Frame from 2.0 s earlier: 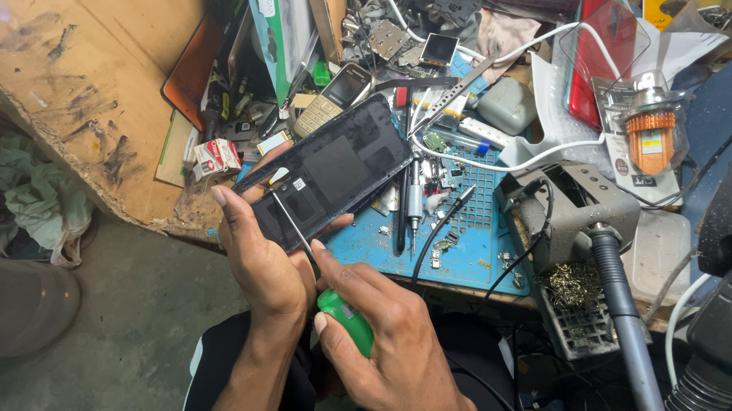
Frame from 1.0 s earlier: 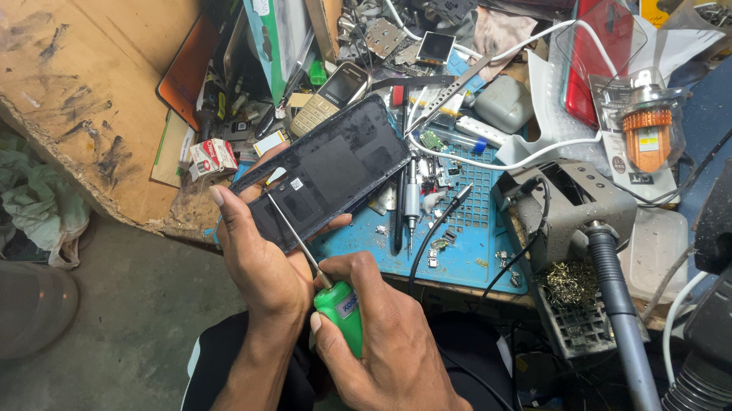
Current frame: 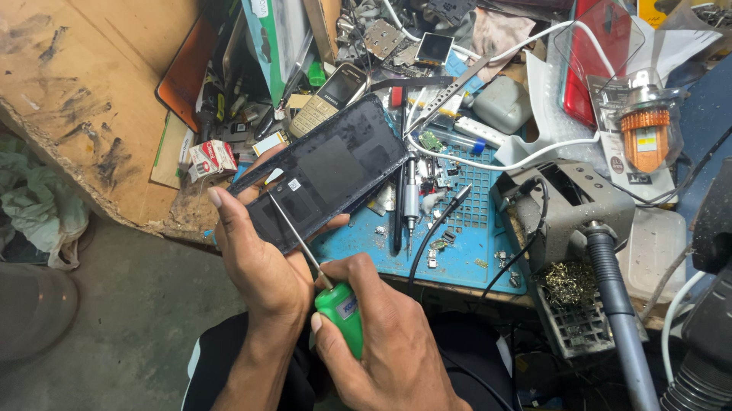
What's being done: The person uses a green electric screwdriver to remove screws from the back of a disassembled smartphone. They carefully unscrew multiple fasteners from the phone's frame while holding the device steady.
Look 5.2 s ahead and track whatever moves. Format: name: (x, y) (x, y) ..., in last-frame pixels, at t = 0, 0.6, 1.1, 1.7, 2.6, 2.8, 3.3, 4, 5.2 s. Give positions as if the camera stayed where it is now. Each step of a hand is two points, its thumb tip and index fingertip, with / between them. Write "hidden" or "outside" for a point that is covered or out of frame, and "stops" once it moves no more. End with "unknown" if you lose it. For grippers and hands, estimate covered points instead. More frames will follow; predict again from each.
black phone back cover: (320, 170) (319, 170) (320, 170) (321, 170) (319, 171) (317, 169) (318, 171) (322, 170) (301, 155)
green electric screwdriver: (341, 314) (339, 316) (345, 310) (345, 312) (339, 317) (336, 321) (337, 320) (339, 319) (337, 328)
left hand: (202, 189)/(278, 151) (202, 188)/(277, 149) (201, 189)/(275, 152) (203, 189)/(276, 154) (194, 196)/(276, 154) (191, 195)/(275, 155) (196, 194)/(277, 150) (200, 194)/(283, 152) (175, 192)/(254, 138)
right hand: (320, 323)/(329, 272) (320, 326)/(328, 274) (324, 318)/(334, 270) (325, 319)/(336, 268) (319, 331)/(328, 274) (316, 338)/(324, 282) (319, 339)/(326, 280) (320, 334)/(327, 277) (318, 347)/(320, 296)

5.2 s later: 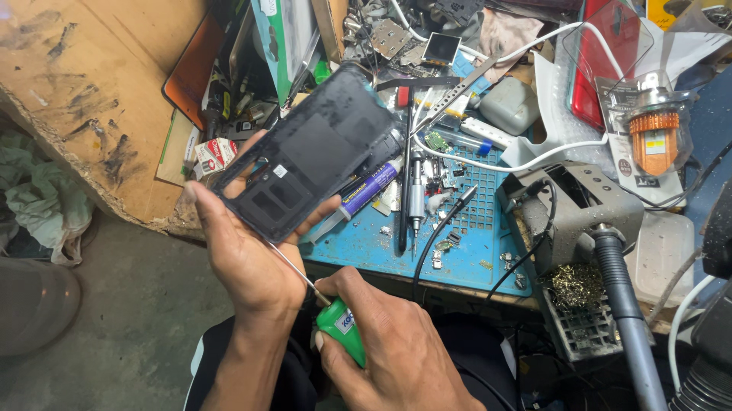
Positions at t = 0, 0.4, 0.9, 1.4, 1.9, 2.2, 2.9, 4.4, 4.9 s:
black phone back cover: (308, 153) (272, 134) (369, 153) (346, 142) (315, 157) (260, 148) (234, 164) (230, 166) (227, 169)
green electric screwdriver: (342, 326) (355, 308) (367, 294) (393, 280) (398, 278) (381, 291) (359, 301) (358, 305) (356, 308)
left hand: (183, 187)/(261, 135) (173, 180)/(222, 132) (271, 191)/(313, 144) (334, 195)/(305, 143) (323, 196)/(309, 150) (284, 173)/(253, 138) (271, 180)/(269, 163) (243, 173)/(283, 143) (244, 173)/(277, 140)
right hand: (323, 345)/(325, 294) (335, 323)/(333, 279) (353, 294)/(352, 224) (381, 277)/(395, 210) (383, 270)/(398, 206) (361, 283)/(373, 223) (337, 306)/(349, 229) (342, 303)/(347, 226) (339, 306)/(340, 229)

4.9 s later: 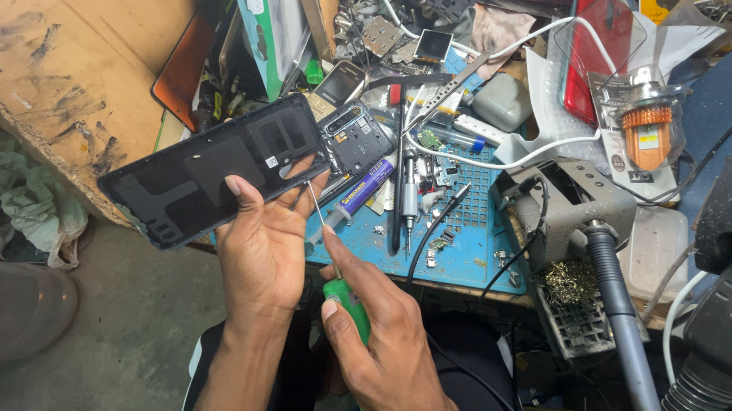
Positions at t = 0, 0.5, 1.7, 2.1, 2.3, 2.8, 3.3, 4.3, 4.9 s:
left hand: (230, 174)/(266, 140) (229, 175)/(263, 137) (233, 175)/(258, 139) (234, 175)/(254, 139) (235, 176)/(246, 140) (239, 177)/(253, 144) (242, 177)/(249, 143) stops
right hand: (331, 307)/(331, 229) (333, 309)/(336, 233) (333, 307)/(335, 232) (336, 310)/(336, 233) (340, 306)/(342, 232) (340, 310)/(342, 235) (341, 308)/(345, 234) stops

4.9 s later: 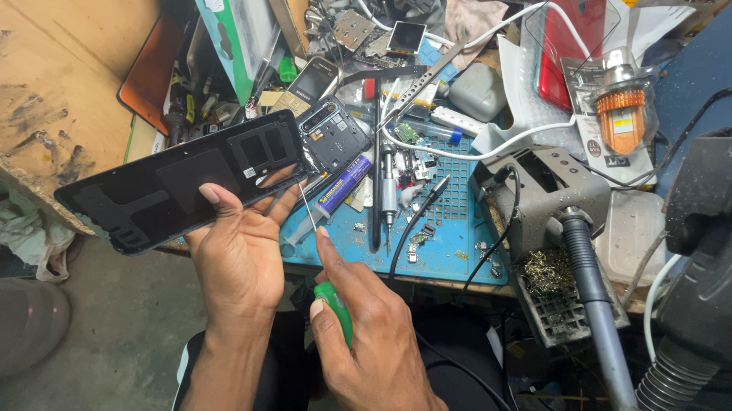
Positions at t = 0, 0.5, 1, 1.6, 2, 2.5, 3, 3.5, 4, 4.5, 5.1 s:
green electric screwdriver: (335, 311) (330, 313) (330, 315) (331, 313) (326, 318) (330, 314) (323, 320) (336, 312) (330, 315) stops
left hand: (208, 182)/(218, 150) (209, 188)/(203, 150) (210, 183)/(215, 147) (216, 186)/(207, 152) (213, 184)/(216, 151) (212, 186)/(205, 150) stops
right hand: (322, 308)/(326, 234) (318, 311)/(317, 234) (317, 312)/(317, 236) (318, 311)/(319, 234) (314, 317)/(312, 237) (319, 314)/(321, 233) (311, 321)/(310, 238) (323, 309)/(328, 231) (317, 316)/(320, 233) (320, 311)/(330, 231) (316, 316)/(324, 231)

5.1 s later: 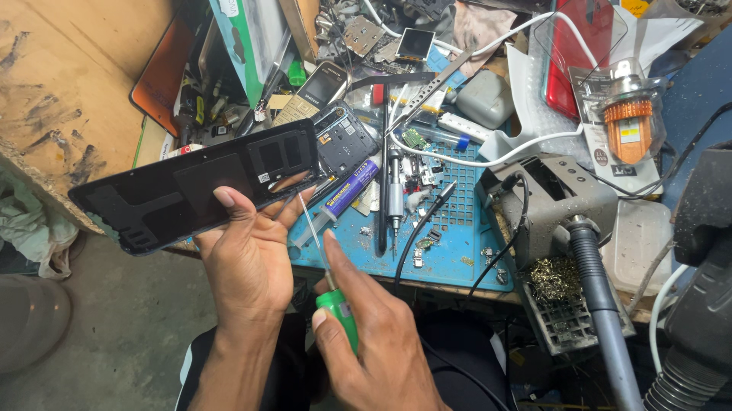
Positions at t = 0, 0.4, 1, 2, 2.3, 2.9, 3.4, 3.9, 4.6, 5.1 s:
left hand: (229, 186)/(220, 152) (229, 187)/(218, 152) (233, 186)/(226, 152) (231, 189)/(220, 154) (234, 188)/(218, 154) (233, 189)/(219, 154) (238, 187)/(210, 157) stops

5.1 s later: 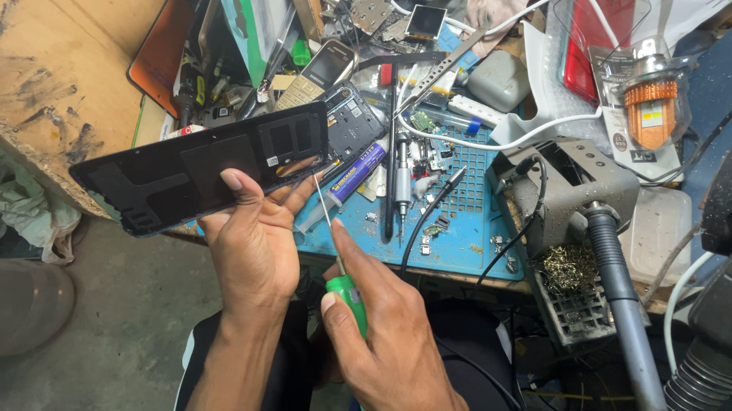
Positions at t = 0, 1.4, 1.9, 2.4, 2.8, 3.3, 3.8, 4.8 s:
black phone back cover: (201, 168) (199, 168) (199, 169) (198, 168) (180, 163) (169, 165) (176, 158) (180, 164)
green electric screwdriver: (348, 304) (349, 304) (345, 306) (343, 307) (332, 307) (341, 299) (342, 288) (343, 298)
left hand: (243, 172)/(223, 140) (249, 175)/(219, 142) (238, 172)/(221, 136) (230, 169)/(225, 133) (204, 170)/(206, 133) (190, 169)/(200, 133) (198, 163)/(187, 128) (209, 166)/(210, 132)
right hand: (331, 300)/(340, 224) (332, 302)/(343, 224) (331, 307)/(340, 228) (328, 305)/(338, 227) (314, 315)/(320, 231) (318, 305)/(325, 233) (323, 279)/(329, 214) (322, 294)/(326, 220)

